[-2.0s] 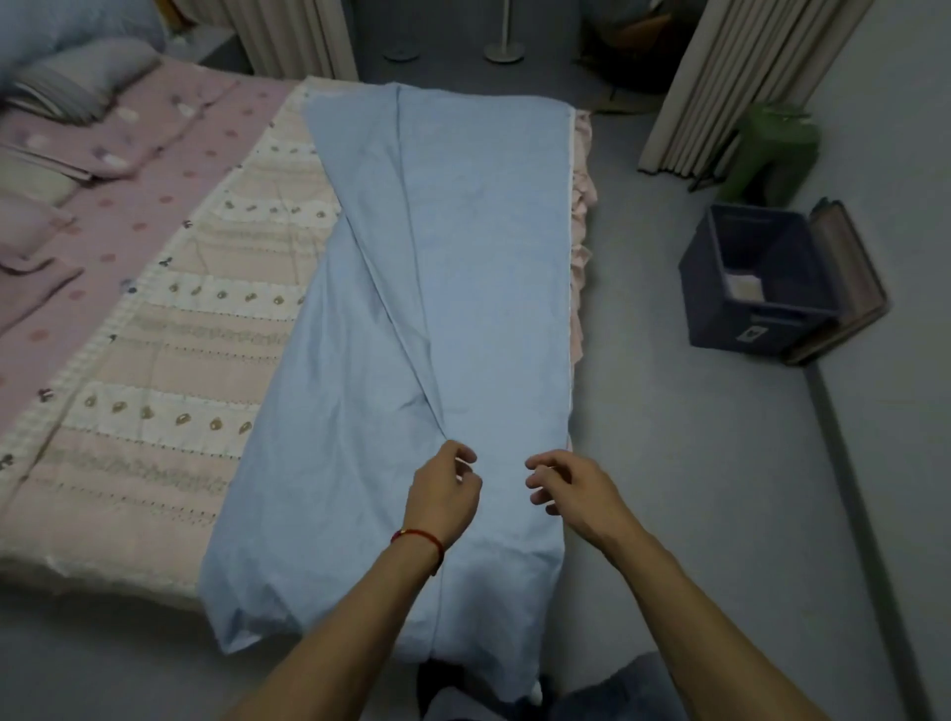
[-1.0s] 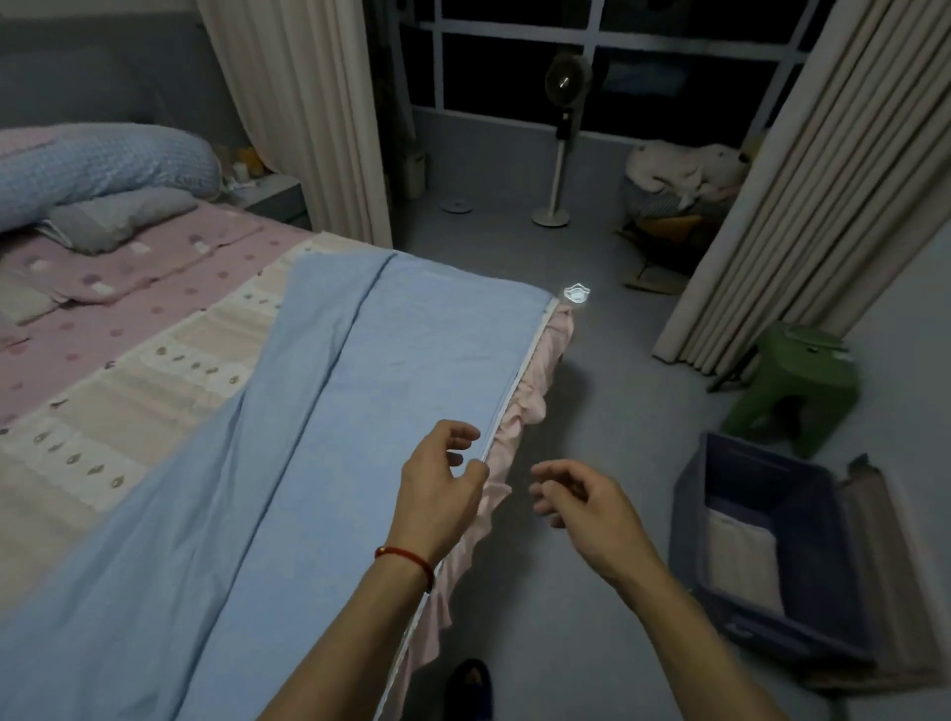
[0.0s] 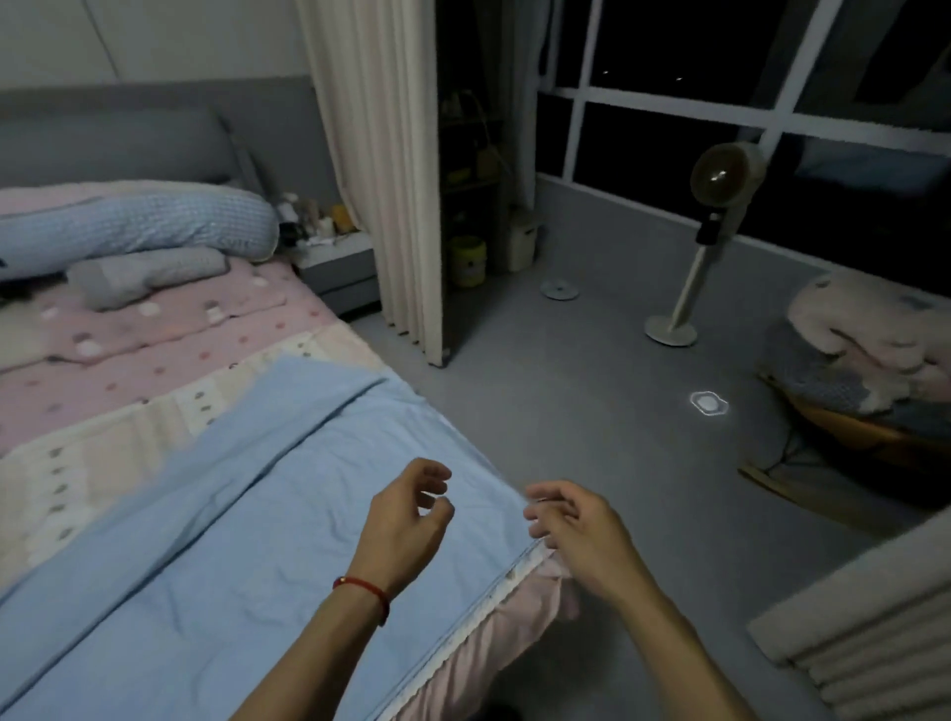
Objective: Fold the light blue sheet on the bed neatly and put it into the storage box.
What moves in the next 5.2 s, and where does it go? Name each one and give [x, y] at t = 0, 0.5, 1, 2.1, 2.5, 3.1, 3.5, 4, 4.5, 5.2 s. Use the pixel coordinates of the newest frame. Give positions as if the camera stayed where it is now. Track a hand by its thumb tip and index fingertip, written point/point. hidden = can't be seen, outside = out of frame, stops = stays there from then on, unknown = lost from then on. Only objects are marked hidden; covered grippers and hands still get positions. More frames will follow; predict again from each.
light blue sheet: [223, 580] [223, 580] [223, 580] [236, 590] [233, 608] [220, 632] [261, 633] [301, 618] [306, 616] [255, 660]
left hand: [442, 500]/[451, 477] [507, 394]/[501, 380] [461, 338]/[435, 325] [306, 360]/[295, 361] [305, 378]/[304, 380] [400, 442]/[405, 454] [457, 489]/[467, 505] [508, 536]/[520, 548] [517, 554]/[531, 567] [434, 605]/[441, 610]
right hand: [539, 513]/[525, 502] [539, 382]/[529, 378] [478, 336]/[467, 338] [289, 359]/[299, 352] [303, 365]/[309, 365] [449, 416]/[454, 418] [505, 447]/[501, 443] [562, 492]/[551, 487] [555, 510]/[554, 508] [500, 554]/[481, 534]

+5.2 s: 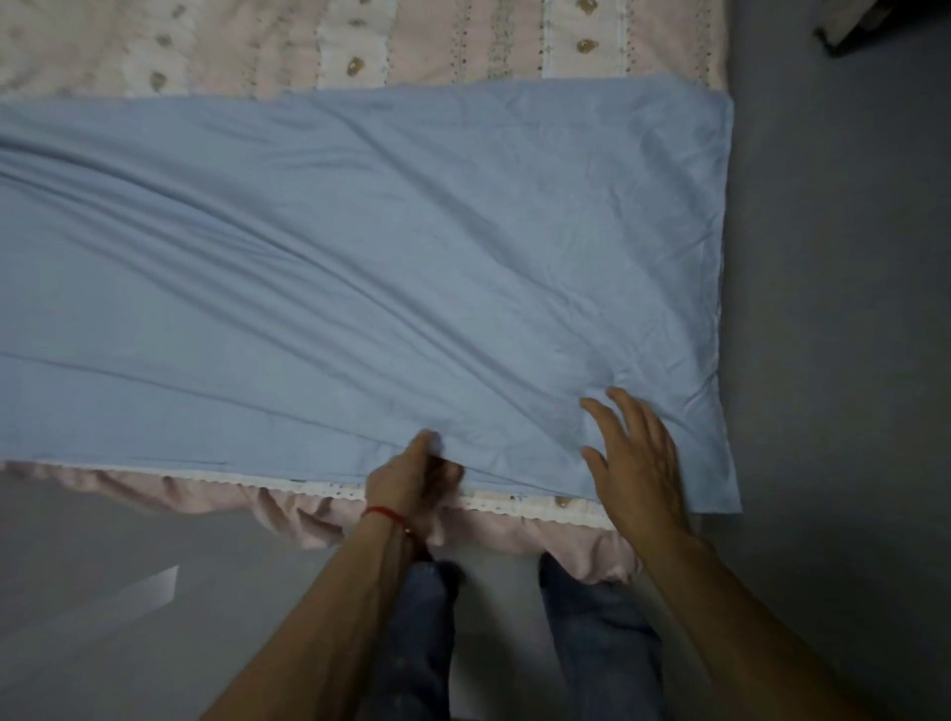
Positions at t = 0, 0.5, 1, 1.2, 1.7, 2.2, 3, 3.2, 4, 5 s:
light blue sheet: [334, 290] [273, 289] [228, 303] [189, 301] [129, 289] [148, 277] [32, 295] [36, 306] [5, 288] outside
left hand: [442, 438]/[442, 455] [278, 452]/[271, 469] [279, 461]/[280, 481] [191, 432]/[190, 440] [108, 406]/[117, 351] [95, 395]/[127, 352] outside outside outside outside
right hand: [588, 454]/[589, 405] [426, 446]/[429, 389] [343, 493]/[352, 438] [255, 404]/[240, 342] [291, 396]/[291, 333] [305, 393]/[299, 331] [101, 396]/[107, 405] [102, 436]/[91, 445] [9, 435]/[33, 424] [7, 385]/[14, 343]

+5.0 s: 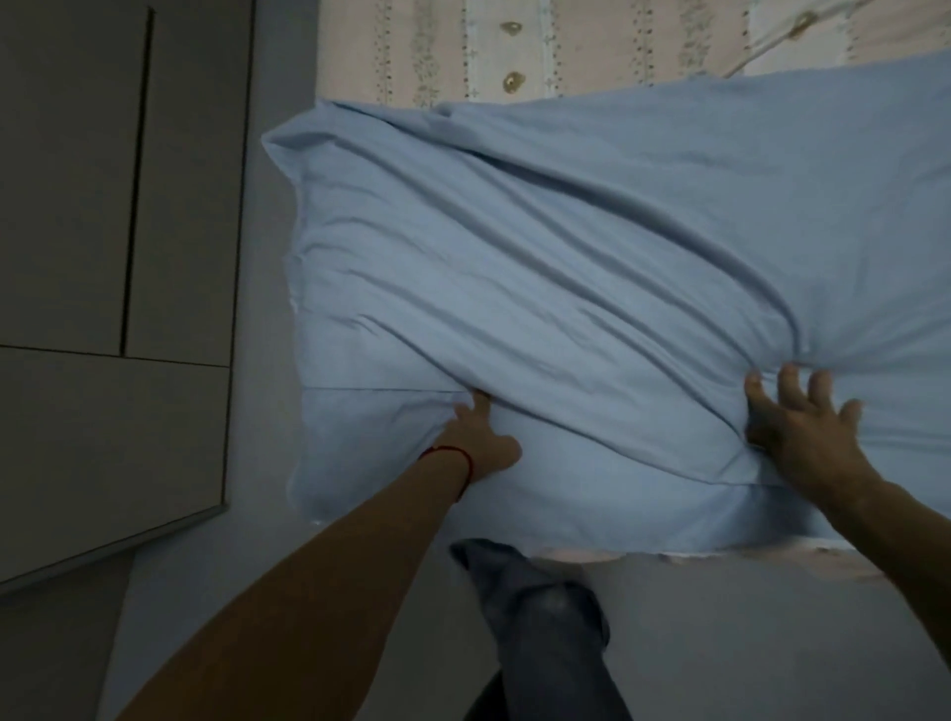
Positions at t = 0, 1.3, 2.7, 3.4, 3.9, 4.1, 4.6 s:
light blue sheet: [669, 305] [530, 362] [618, 336] [601, 266] [548, 163] [532, 164] [494, 113]
left hand: [516, 444]/[481, 386] [284, 514]/[297, 499] [364, 194]/[370, 148] [231, 56]/[206, 78] [207, 14]/[166, 32] [203, 22]/[164, 36] [186, 1]/[126, 8]
right hand: [764, 447]/[762, 388] [514, 527]/[520, 524] [322, 501]/[343, 520] [247, 577]/[228, 579] [192, 608]/[180, 603] [189, 599]/[182, 610] [154, 612]/[168, 614]

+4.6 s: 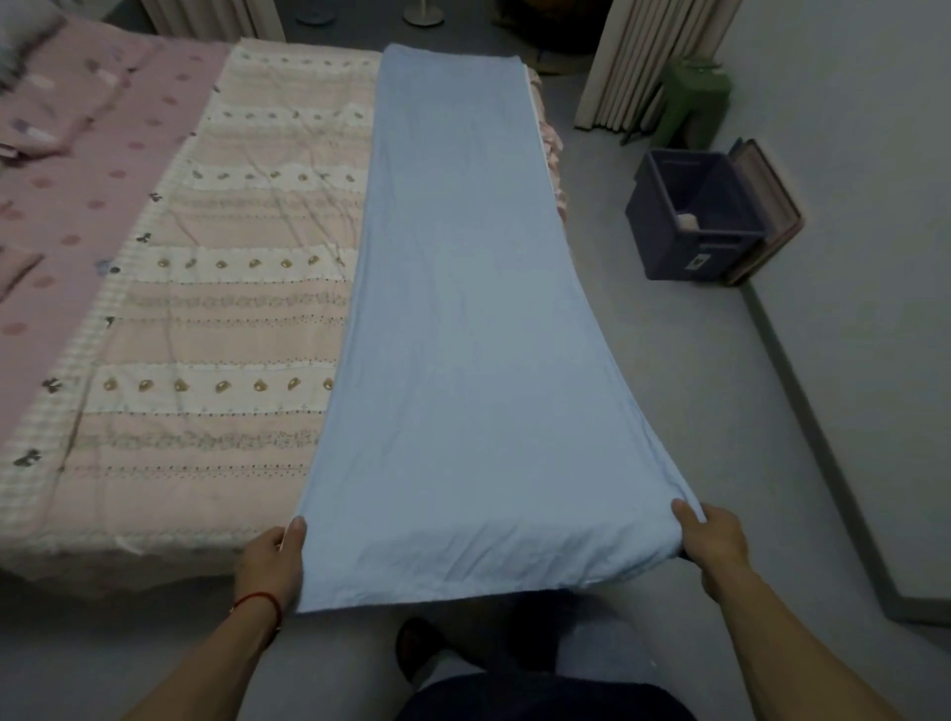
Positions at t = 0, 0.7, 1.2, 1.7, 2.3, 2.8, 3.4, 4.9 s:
light blue sheet: [468, 297] [493, 262] [480, 279] [476, 296] [475, 294] [475, 285] [478, 241] [473, 223]
left hand: [298, 520]/[296, 561] [308, 477]/[320, 475] [349, 368]/[364, 372] [364, 349]/[356, 360] [352, 402]/[346, 422] [346, 424]/[329, 414] [348, 378]/[361, 364] [422, 256]/[408, 238]
right hand: [674, 506]/[677, 517] [641, 438]/[639, 430] [580, 358]/[578, 359] [570, 352]/[579, 357] [569, 391]/[588, 410] [570, 426]/[585, 406] [598, 364]/[598, 363] [521, 252]/[524, 243]

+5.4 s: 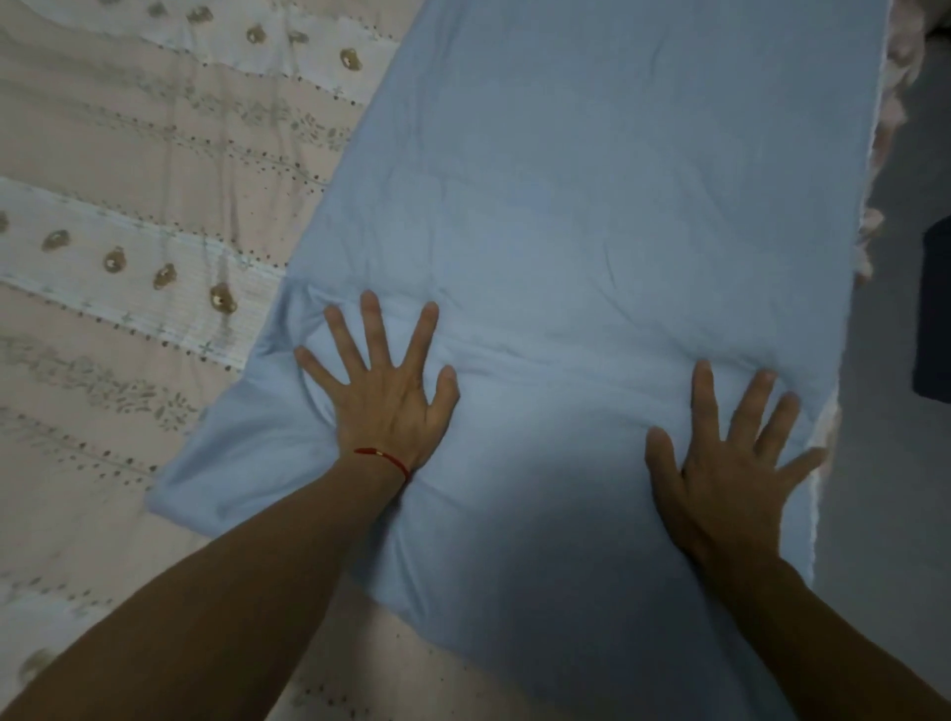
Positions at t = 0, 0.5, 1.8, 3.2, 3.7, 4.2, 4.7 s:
light blue sheet: [580, 297] [570, 299] [515, 340] [828, 4] [672, 36] [608, 56] [703, 40]
left hand: [443, 368]/[421, 308] [444, 368]/[420, 308] [206, 489]/[144, 467] [711, 230]/[746, 250] [643, 268]/[579, 268] [641, 265]/[560, 283] [737, 333]/[724, 368]
right hand: [662, 431]/[715, 374] [649, 431]/[697, 375] [501, 411]/[456, 360] [601, 231]/[579, 268] [625, 157]/[582, 129] [480, 82]/[509, 121] [704, 179]/[694, 198]

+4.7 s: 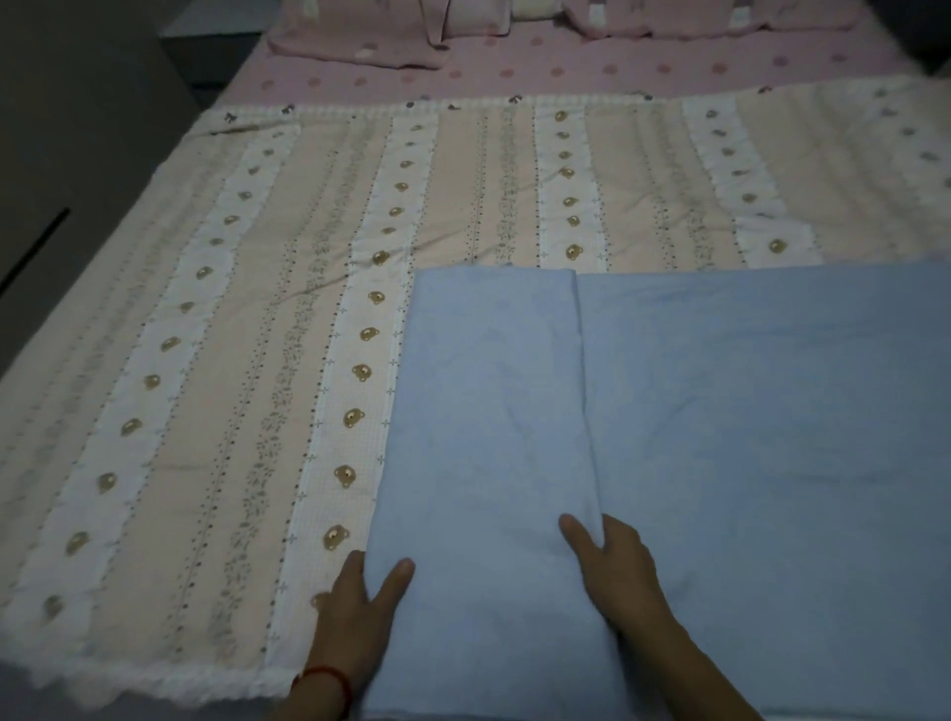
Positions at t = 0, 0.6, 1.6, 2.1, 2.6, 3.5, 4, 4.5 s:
light blue sheet: [684, 468] [681, 449] [622, 432] [695, 448] outside [902, 415] [941, 462] outside
left hand: [413, 563]/[396, 570] [460, 451]/[440, 401] [436, 429]/[397, 423] [476, 403]/[477, 387] [910, 396]/[829, 349] [660, 453]/[622, 460] [697, 534]/[662, 538] [695, 536]/[637, 480]
right hand: [564, 517]/[568, 529] [521, 456]/[531, 407] [543, 474]/[552, 423] [545, 490]/[547, 427] [877, 398]/[824, 409] [784, 283]/[779, 286] [834, 508]/[832, 516] [828, 502]/[847, 443]

